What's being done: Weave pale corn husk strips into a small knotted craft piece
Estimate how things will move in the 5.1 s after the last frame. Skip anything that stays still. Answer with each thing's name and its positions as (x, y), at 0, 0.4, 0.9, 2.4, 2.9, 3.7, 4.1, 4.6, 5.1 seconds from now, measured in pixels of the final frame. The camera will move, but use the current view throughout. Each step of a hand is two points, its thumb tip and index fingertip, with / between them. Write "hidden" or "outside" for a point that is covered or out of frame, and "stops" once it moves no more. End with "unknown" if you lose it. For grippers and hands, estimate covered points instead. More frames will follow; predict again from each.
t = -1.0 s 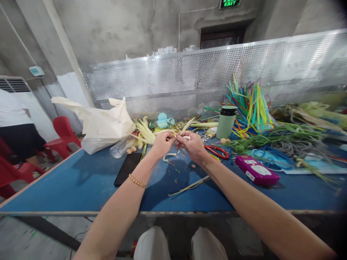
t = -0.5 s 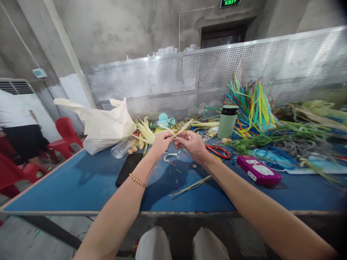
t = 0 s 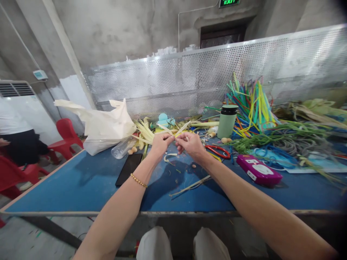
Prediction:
pale knotted corn husk piece: (175, 136) (173, 136) (175, 136) (180, 145) (178, 143) (174, 137) (181, 143) (179, 143) (177, 142)
left hand: (177, 137)/(174, 142) (176, 136)/(172, 142) (179, 136)/(173, 141) (185, 145)/(181, 151) (180, 135)/(179, 146) (174, 138)/(173, 136) (185, 150)/(182, 149) (183, 144)/(181, 150) (180, 141)/(177, 146)
right hand: (172, 139)/(177, 141) (171, 139)/(177, 142) (172, 140)/(176, 141) (179, 139)/(180, 142) (179, 137)/(181, 141) (182, 134)/(180, 136) (183, 138)/(179, 135) (179, 137)/(181, 139) (178, 140)/(176, 142)

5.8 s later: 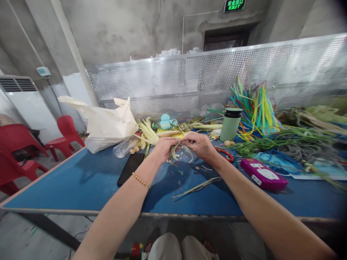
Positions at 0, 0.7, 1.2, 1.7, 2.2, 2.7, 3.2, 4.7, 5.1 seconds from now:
left hand: (183, 142)/(181, 142) (177, 139)/(175, 139) (177, 138)/(175, 137) (182, 141)/(180, 140) (184, 142)/(182, 141) (182, 142)/(181, 143) (183, 143)/(181, 144) (177, 142)/(174, 142) (177, 142)/(174, 142)
right hand: (181, 141)/(179, 143) (183, 140)/(178, 141) (176, 146)/(176, 148) (185, 139)/(186, 140) (184, 139)/(186, 138) (183, 138)/(186, 139) (181, 140)/(184, 141) (182, 147)/(177, 149) (177, 150)/(174, 153)

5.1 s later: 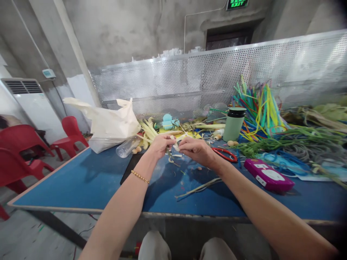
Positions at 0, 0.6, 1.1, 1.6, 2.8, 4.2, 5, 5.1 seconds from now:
pale knotted corn husk piece: (177, 144) (179, 140) (179, 140) (180, 141) (180, 142) (181, 141) stops
right hand: (180, 150)/(177, 153) (182, 146)/(182, 146) (186, 144)/(184, 147) (182, 145)/(185, 148) (183, 146)/(185, 149) (183, 146)/(184, 150) (184, 141)/(185, 144) (184, 141)/(186, 145)

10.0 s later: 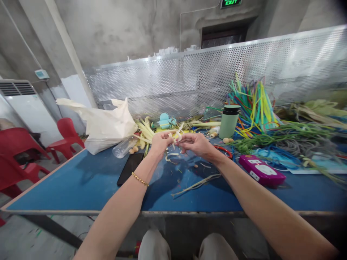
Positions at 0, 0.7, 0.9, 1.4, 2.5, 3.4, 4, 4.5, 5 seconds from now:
left hand: (177, 140)/(177, 136) (181, 145)/(182, 136) (182, 143)/(182, 136) (180, 140)/(178, 133) (183, 143)/(182, 137) (183, 146)/(180, 138) (184, 147)/(181, 140) (183, 149)/(182, 140) (184, 150)/(180, 145)
right hand: (179, 145)/(176, 144) (182, 139)/(182, 143) (182, 140)/(182, 143) (189, 128)/(189, 131) (183, 135)/(181, 139) (184, 143)/(185, 146) (181, 143)/(183, 146) (179, 144)/(181, 143) (183, 143)/(179, 143)

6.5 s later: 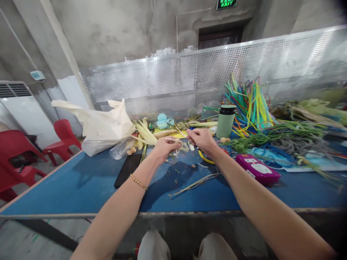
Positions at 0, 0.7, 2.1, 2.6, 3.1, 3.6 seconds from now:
left hand: (184, 145)/(181, 143) (184, 144)/(181, 139) (185, 145)/(177, 142) (181, 141)/(175, 138) (178, 140)/(173, 139) (176, 138)/(172, 139)
right hand: (183, 130)/(186, 140) (178, 136)/(182, 140) (178, 141)/(180, 144) (182, 133)/(184, 139) (174, 146)/(178, 152) (175, 146)/(181, 152)

